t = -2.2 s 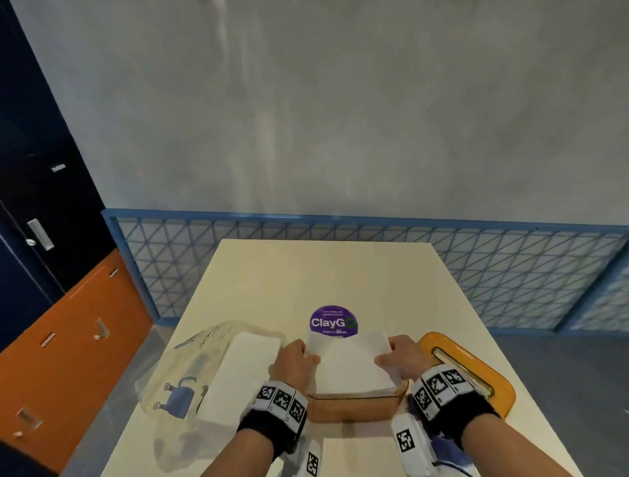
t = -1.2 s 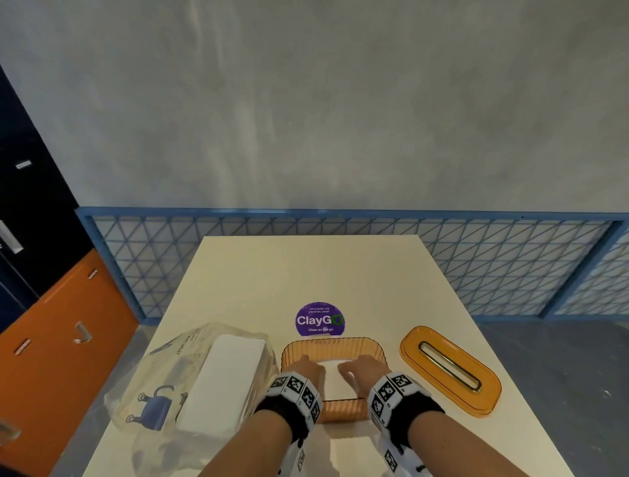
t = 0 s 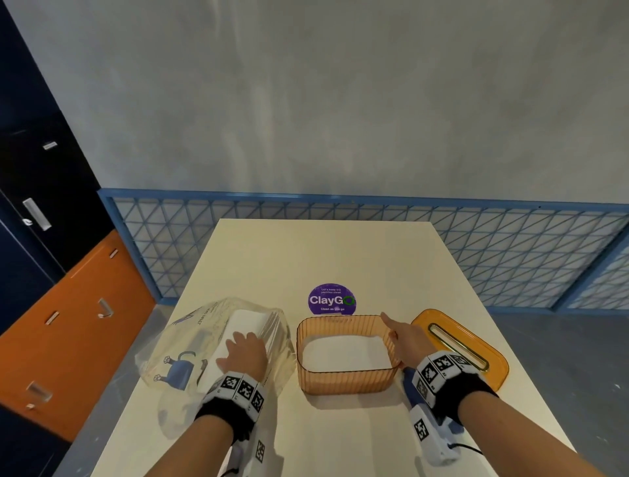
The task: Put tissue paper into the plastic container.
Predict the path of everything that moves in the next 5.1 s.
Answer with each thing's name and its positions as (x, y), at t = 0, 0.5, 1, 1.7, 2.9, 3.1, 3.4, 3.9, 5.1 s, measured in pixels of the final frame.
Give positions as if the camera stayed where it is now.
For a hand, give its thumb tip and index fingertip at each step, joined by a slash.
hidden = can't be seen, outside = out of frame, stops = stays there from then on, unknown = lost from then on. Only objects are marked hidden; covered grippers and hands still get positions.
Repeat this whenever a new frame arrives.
white tissue bundle: (236, 344) (236, 346) (295, 292) (286, 309) (229, 337) (232, 349) (231, 349) (242, 336) (348, 351)
left hand: (257, 338)/(252, 338) (250, 346)/(248, 332) (278, 321)/(289, 289) (256, 308)/(253, 289) (202, 346)/(192, 327) (203, 356)/(194, 332) (202, 359)/(193, 332) (209, 333)/(191, 311) (334, 360)/(334, 345)
right hand: (395, 336)/(384, 308) (393, 336)/(382, 309) (321, 259)/(308, 292) (312, 299)/(305, 289) (270, 341)/(273, 316) (272, 352)/(271, 330) (274, 350)/(270, 328) (279, 326)/(282, 312) (368, 355)/(361, 341)

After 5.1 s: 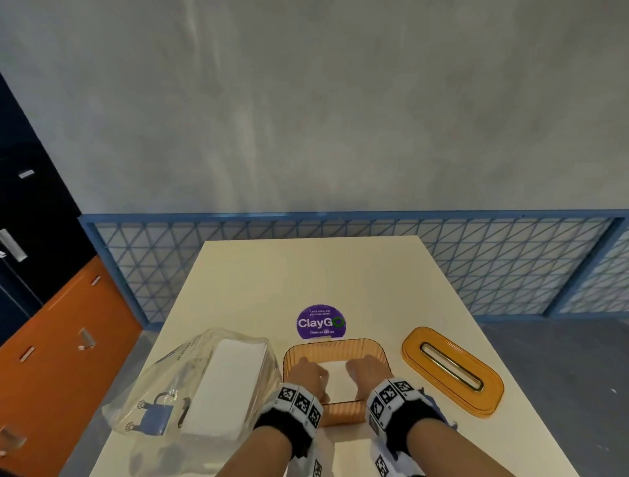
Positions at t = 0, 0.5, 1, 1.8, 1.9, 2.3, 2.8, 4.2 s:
white tissue bundle: (227, 388) (227, 388) (221, 377) (237, 322) (279, 336) (294, 352) (327, 353) (337, 382)
left hand: (324, 389)/(324, 372) (255, 355)/(252, 341) (247, 375)/(233, 373) (230, 345)/(231, 333) (261, 373)/(267, 341) (233, 356)/(231, 342) (287, 353)/(288, 335) (317, 386)/(316, 371)
right hand: (359, 383)/(351, 367) (370, 345)/(359, 327) (383, 353)/(376, 329) (317, 296)/(306, 318) (299, 294)/(282, 326) (316, 329)/(305, 324) (351, 334)/(346, 332) (355, 380)/(354, 374)

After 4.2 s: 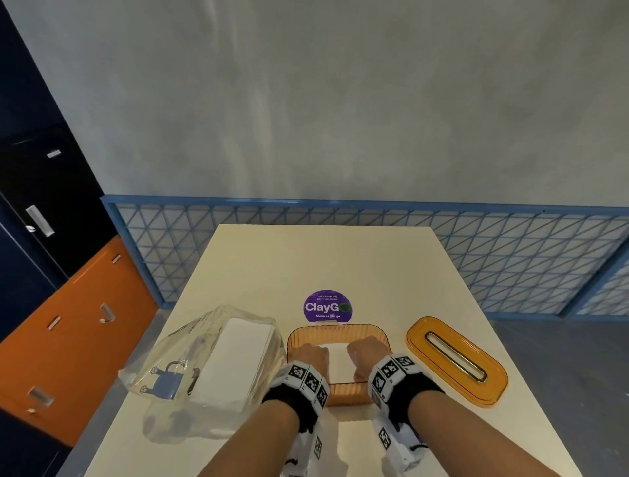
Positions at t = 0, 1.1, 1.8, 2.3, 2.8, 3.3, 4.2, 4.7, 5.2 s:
white tissue bundle: (234, 363) (226, 356) (226, 355) (243, 314) (308, 326) (323, 345) (334, 362) (332, 364) (325, 373)
left hand: (320, 366)/(320, 352) (247, 362)/(245, 339) (252, 345)/(246, 344) (226, 333)/(233, 325) (271, 326)/(259, 312) (295, 323)/(304, 322) (298, 347)/(295, 342) (323, 360)/(319, 352) (304, 334)/(306, 316)
right hand: (357, 362)/(357, 356) (389, 348)/(380, 320) (389, 350)/(381, 321) (355, 313)/(360, 301) (332, 311)/(322, 304) (361, 310)/(354, 317) (377, 343)/(375, 338) (354, 357)/(350, 355) (365, 334)/(356, 319)

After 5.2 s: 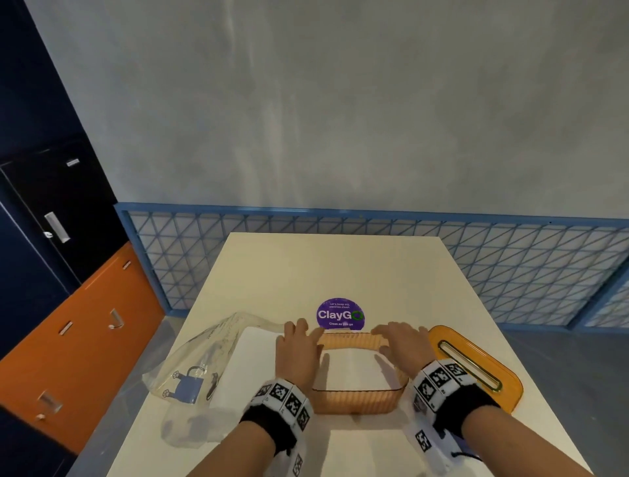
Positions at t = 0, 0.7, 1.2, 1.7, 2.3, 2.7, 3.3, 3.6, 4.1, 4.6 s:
white tissue bundle: (247, 370) (249, 361) (249, 359) (325, 322) (347, 341) (355, 347) (356, 368) stops
left hand: (321, 340)/(323, 323) (262, 372)/(259, 362) (263, 373)/(259, 351) (294, 344)/(312, 327) (309, 328)/(315, 330) (310, 342)/(299, 315) (319, 356)/(326, 325) (330, 380)/(339, 360) (328, 364)/(337, 351) (286, 373)/(265, 358)
right hand: (382, 341)/(371, 326) (404, 355)/(399, 328) (404, 357)/(396, 329) (337, 290)/(320, 320) (363, 323)/(354, 323) (385, 342)/(380, 343) (386, 351)/(373, 327) (374, 379)/(359, 357) (361, 359)/(361, 358) (401, 351)/(393, 325)

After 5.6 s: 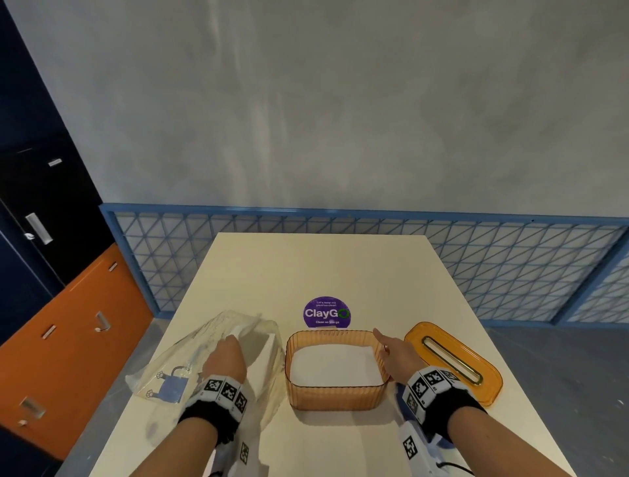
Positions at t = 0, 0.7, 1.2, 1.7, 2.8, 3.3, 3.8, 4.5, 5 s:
white tissue bundle: (236, 336) (313, 326) (322, 319) (334, 329) (339, 357) (336, 363) (337, 365) stops
left hand: (230, 346)/(232, 339) (312, 361)/(300, 313) (285, 319)/(290, 308) (295, 319)/(297, 312) (297, 343)/(292, 322) (310, 367)/(325, 345) (323, 367)/(319, 351) (264, 374)/(246, 366) (249, 372)/(246, 357)
right hand: (385, 349)/(376, 325) (331, 306)/(323, 291) (350, 300)/(345, 290) (357, 326)/(357, 309) (370, 352)/(371, 332) (356, 365)/(342, 343) (343, 360)/(344, 355) (383, 347)/(370, 325) (383, 347)/(370, 323)

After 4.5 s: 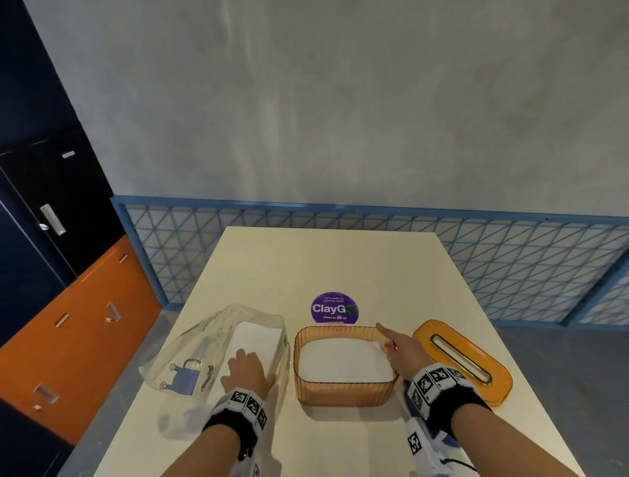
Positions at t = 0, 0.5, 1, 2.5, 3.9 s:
white tissue bundle: (247, 354) (245, 351) (249, 339) (347, 342) (347, 357)
left hand: (272, 367)/(254, 358) (256, 364)/(254, 350) (252, 350)/(252, 344) (307, 339)/(310, 323) (306, 345)/(313, 314)
right hand: (391, 343)/(378, 321) (391, 344)/(379, 319) (388, 343)/(377, 321) (373, 342)/(370, 334) (385, 349)/(377, 328)

